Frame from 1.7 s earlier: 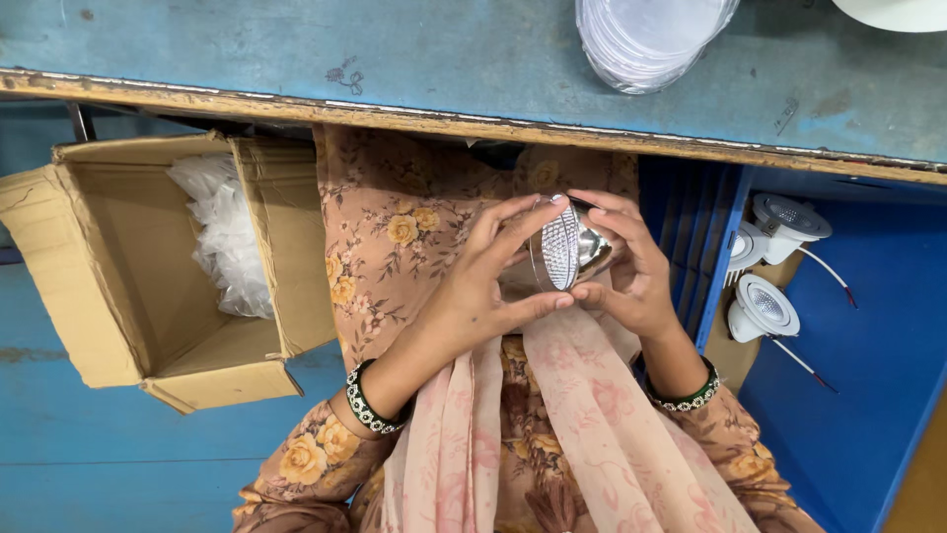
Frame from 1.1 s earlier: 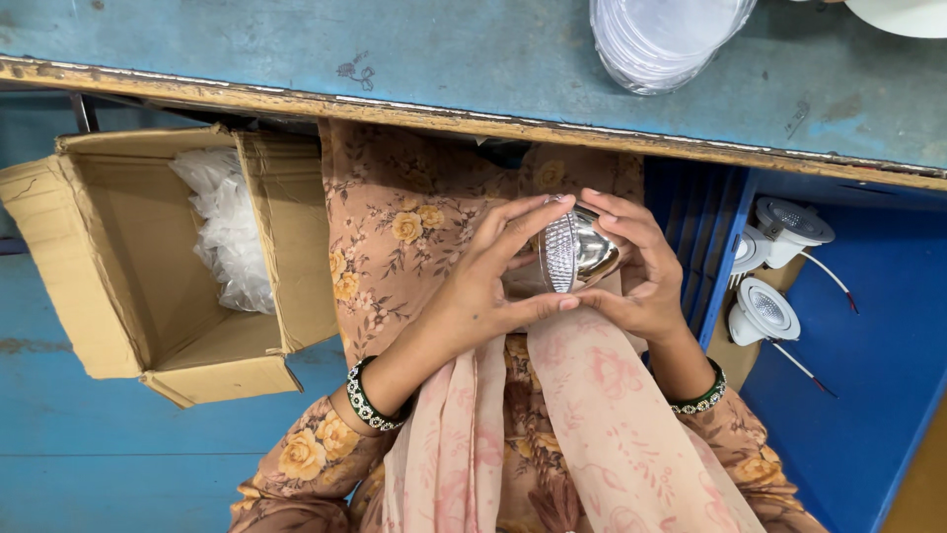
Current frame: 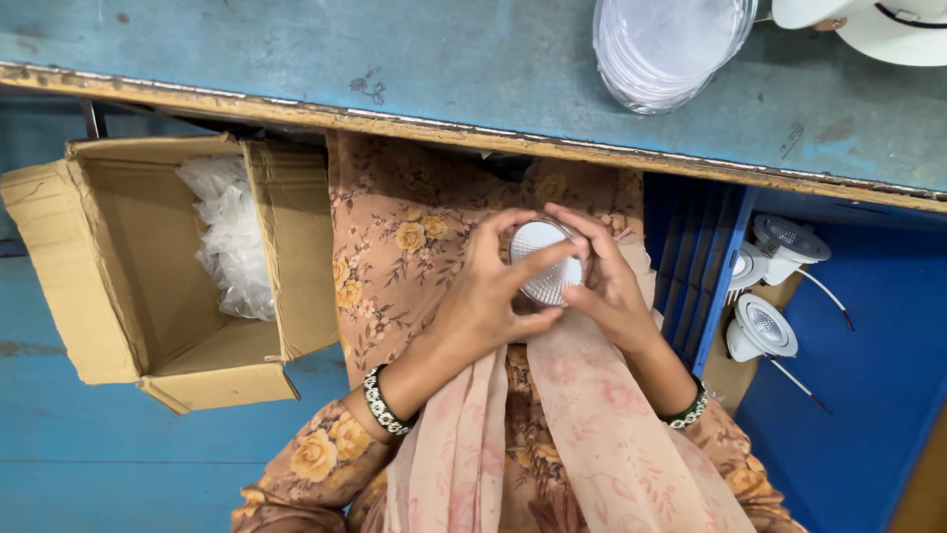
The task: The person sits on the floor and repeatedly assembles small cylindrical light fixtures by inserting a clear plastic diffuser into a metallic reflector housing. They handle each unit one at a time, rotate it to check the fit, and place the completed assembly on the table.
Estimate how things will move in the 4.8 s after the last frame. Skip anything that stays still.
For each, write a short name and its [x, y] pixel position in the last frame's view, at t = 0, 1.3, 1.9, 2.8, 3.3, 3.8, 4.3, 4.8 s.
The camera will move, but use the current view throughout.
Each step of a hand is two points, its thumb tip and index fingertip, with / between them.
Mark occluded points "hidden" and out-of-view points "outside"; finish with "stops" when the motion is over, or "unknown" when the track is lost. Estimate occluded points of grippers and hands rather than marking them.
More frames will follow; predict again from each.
chrome reflector cup: [546, 262] [575, 265] [556, 273] [550, 270] [529, 243] [854, 244] outside [878, 236]
clear plastic diffuser disc: [546, 264] [579, 274] [556, 280] [550, 273] [528, 245] [853, 221] outside [918, 211]
left hand: [552, 312]/[568, 249] [574, 295]/[551, 212] [560, 274]/[561, 233] [547, 263]/[547, 224] [499, 229]/[501, 201] [534, 239]/[551, 215] [511, 242]/[531, 235] [541, 249]/[558, 243]
right hand: [564, 288]/[563, 216] [602, 268]/[597, 240] [577, 271]/[589, 246] [565, 260]/[575, 235] [525, 302]/[569, 218] [867, 297]/[893, 260] outside outside/[879, 198]

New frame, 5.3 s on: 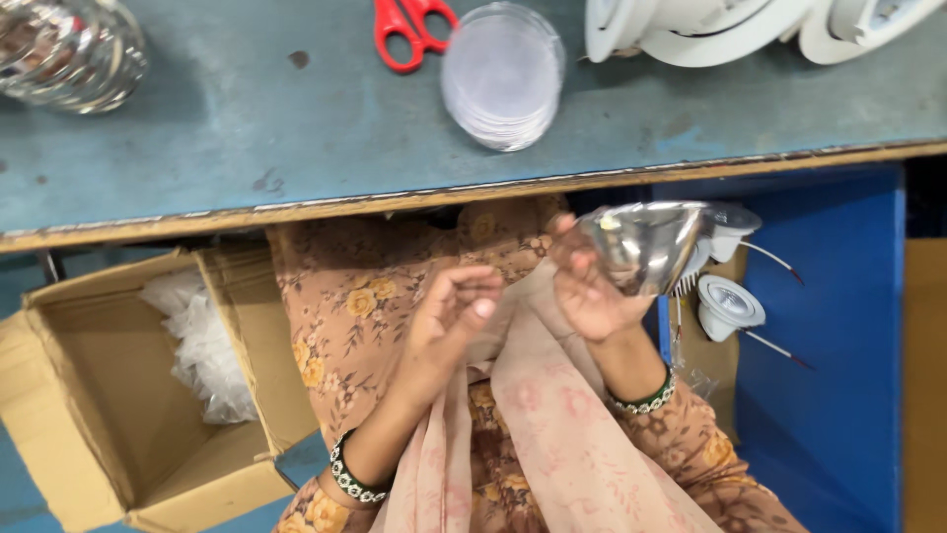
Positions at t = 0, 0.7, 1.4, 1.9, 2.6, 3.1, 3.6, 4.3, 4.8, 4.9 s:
chrome reflector cup: [645, 246] [509, 277] [493, 297] [495, 308] outside outside hidden hidden hidden hidden
clear plastic diffuser disc: [642, 213] [537, 263] [492, 281] [489, 279] outside outside hidden hidden hidden hidden
left hand: [487, 304]/[489, 267] [509, 320]/[487, 242] [516, 334]/[483, 267] [510, 320]/[469, 283] [508, 329]/[492, 272] [497, 329]/[496, 301] [479, 310]/[477, 289] [90, 42]/outside unknown
right hand: [655, 246]/[596, 226] [519, 305]/[488, 266] [562, 269]/[516, 245] [539, 280]/[501, 268] outside outside outside [603, 128]/[602, 119] [584, 137]/[584, 128] [582, 136]/[583, 127]

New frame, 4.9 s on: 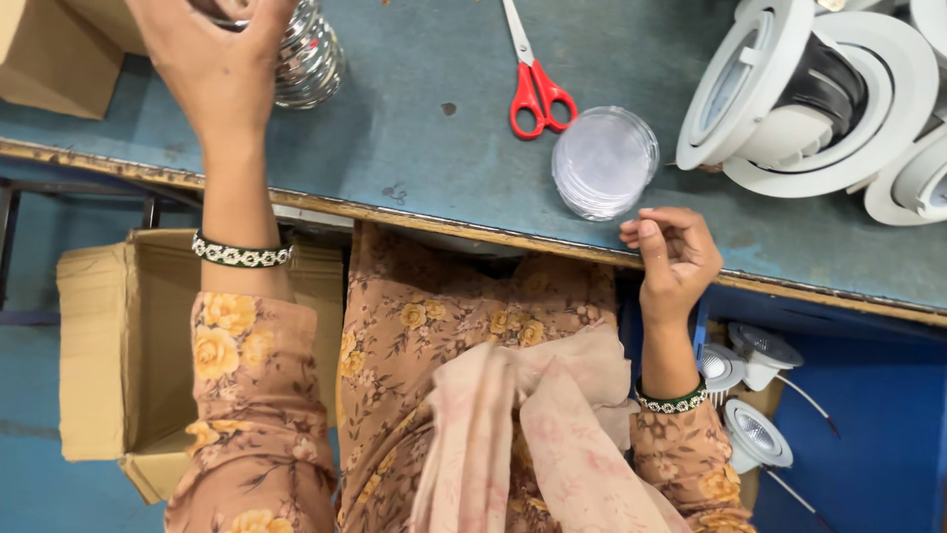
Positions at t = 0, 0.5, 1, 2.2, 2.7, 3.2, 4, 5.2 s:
chrome reflector cup: [231, 12] [202, 11] [315, 21] [553, 306] [690, 303] [695, 298] [625, 403] [600, 325]
clear plastic diffuser disc: hidden hidden hidden hidden hidden [613, 151] [513, 325] [538, 358]
left hand: outside outside [353, 23]/outside [496, 274]/[549, 271] [590, 274]/[574, 225] [628, 198]/[632, 96] [493, 322]/[512, 264] [540, 411]/[533, 318]
right hand: [647, 220]/[648, 214] [644, 222]/[644, 217] [643, 220]/[643, 215] [581, 380]/[608, 267] [691, 344]/[695, 248] [737, 354]/[695, 250] [722, 423]/[573, 379] [683, 320]/[559, 294]

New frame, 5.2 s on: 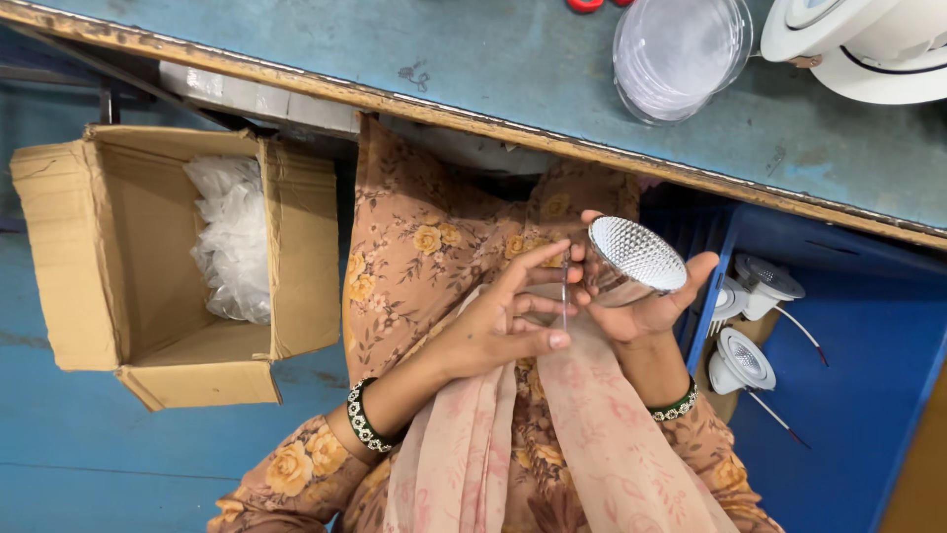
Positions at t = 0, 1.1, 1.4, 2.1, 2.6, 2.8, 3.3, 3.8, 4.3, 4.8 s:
chrome reflector cup: [630, 261] [593, 269] [590, 264] [588, 266] [584, 267] [583, 267] [570, 267] [557, 263] [564, 254] [569, 262]
clear plastic diffuser disc: [565, 289] [579, 266] [573, 265] [565, 265] [564, 266] [562, 266] [555, 267] [557, 264] [564, 255] [572, 272]
left hand: [564, 345]/[562, 245] [573, 329]/[574, 226] [574, 328]/[573, 217] [577, 335]/[585, 231] [574, 334]/[582, 231] [572, 333]/[578, 232] [566, 330]/[577, 231] [546, 294]/[578, 241] [550, 275]/[541, 211] [556, 288]/[554, 216]
right hand: [725, 263]/[589, 223] [598, 341]/[615, 223] [580, 327]/[611, 232] [571, 313]/[612, 248] [568, 317]/[606, 249] [568, 317]/[604, 248] [579, 326]/[597, 240] [558, 267]/[569, 222] [568, 256]/[590, 218] [586, 260]/[584, 241]

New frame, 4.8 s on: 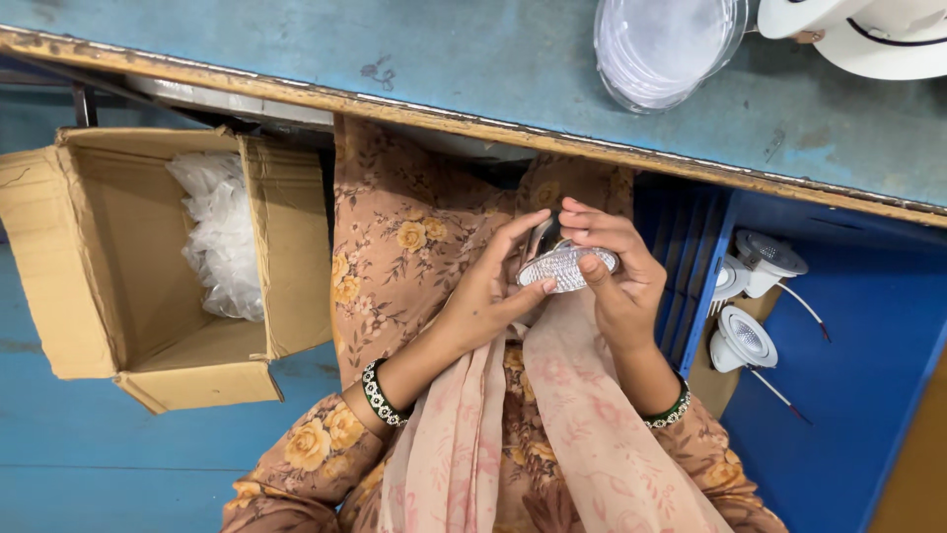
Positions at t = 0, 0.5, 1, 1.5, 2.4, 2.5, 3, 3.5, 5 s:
chrome reflector cup: [562, 259] [562, 250] [547, 271] [547, 284] [620, 233] [624, 225] outside outside hidden
clear plastic diffuser disc: [567, 269] [566, 261] [548, 276] [549, 288] [591, 236] [588, 228] outside hidden hidden
chrome reflector cup: hidden hidden hidden hidden outside outside outside outside [629, 157]
left hand: [551, 285]/[545, 210] [551, 279]/[539, 207] [544, 271]/[553, 232] [554, 278]/[559, 243] [542, 260]/[534, 211] [533, 251]/[525, 208] [588, 298]/[594, 259] [568, 302]/[574, 277] [570, 221]/[565, 195]
right hand: [580, 259]/[577, 237] [590, 249]/[585, 235] [575, 269]/[586, 240] [565, 277]/[574, 255] [588, 262]/[612, 203] [554, 297]/[608, 222] outside outside [709, 200]/[685, 143]

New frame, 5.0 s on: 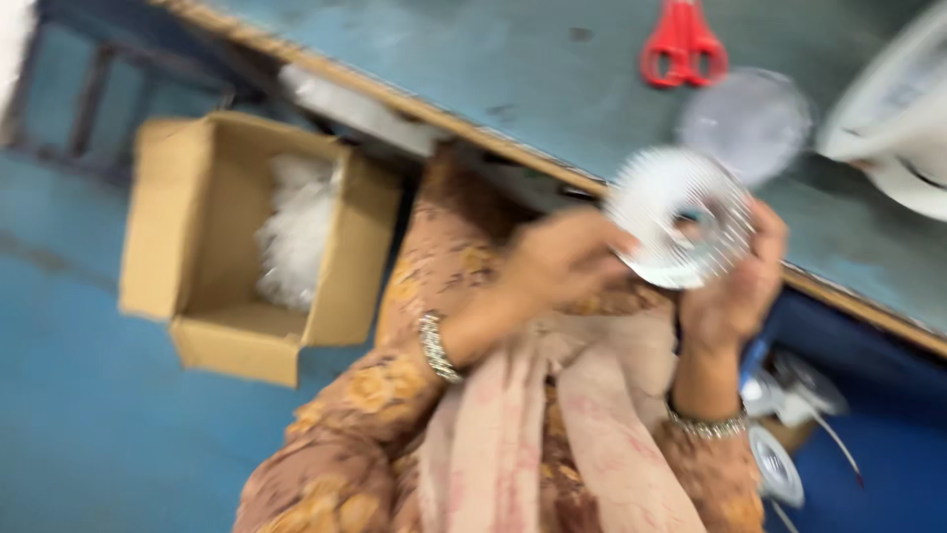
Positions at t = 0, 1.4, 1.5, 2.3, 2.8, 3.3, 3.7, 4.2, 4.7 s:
chrome reflector cup: [679, 218] [662, 302] [664, 301] [628, 305] [641, 312] [686, 291] [669, 287] [666, 301] [666, 304]
clear plastic diffuser disc: hidden [817, 91] [804, 84] [555, 272] [587, 280] [630, 290] [627, 284] [623, 296] [625, 300]
left hand: [616, 263]/[617, 240] [796, 164]/[850, 24] [790, 162]/[816, 6] [557, 307]/[563, 223] [593, 322]/[593, 246] [623, 349]/[643, 236] [622, 350]/[647, 250] [623, 357]/[652, 253] [623, 361]/[655, 259]
right hand: [745, 271]/[729, 219] [711, 324]/[680, 298] [718, 324]/[682, 293] [700, 306]/[644, 282] [697, 318]/[655, 300] [676, 337]/[712, 262] [635, 335]/[683, 272] [634, 342]/[685, 289] [631, 344]/[683, 295]

